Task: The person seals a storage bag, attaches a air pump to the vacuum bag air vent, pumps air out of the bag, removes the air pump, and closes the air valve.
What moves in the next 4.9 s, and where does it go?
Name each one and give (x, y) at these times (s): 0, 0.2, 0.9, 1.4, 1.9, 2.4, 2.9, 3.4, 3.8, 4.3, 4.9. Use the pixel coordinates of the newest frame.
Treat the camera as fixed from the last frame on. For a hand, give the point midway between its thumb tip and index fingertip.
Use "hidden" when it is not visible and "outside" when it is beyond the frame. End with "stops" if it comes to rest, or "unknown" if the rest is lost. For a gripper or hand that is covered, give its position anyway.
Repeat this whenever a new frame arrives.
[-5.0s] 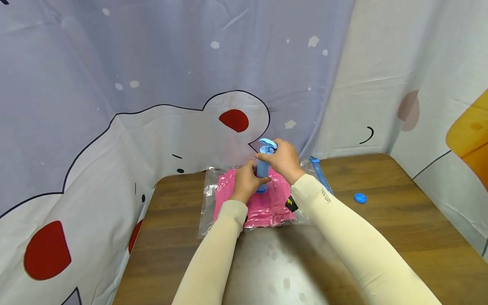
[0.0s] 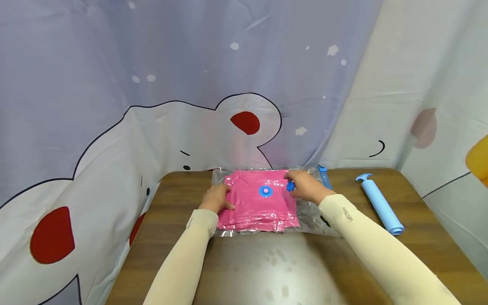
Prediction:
round blue valve cap: (291, 186) (277, 188) (265, 191) stops
right hand: (285, 185) (272, 186) (259, 192) stops

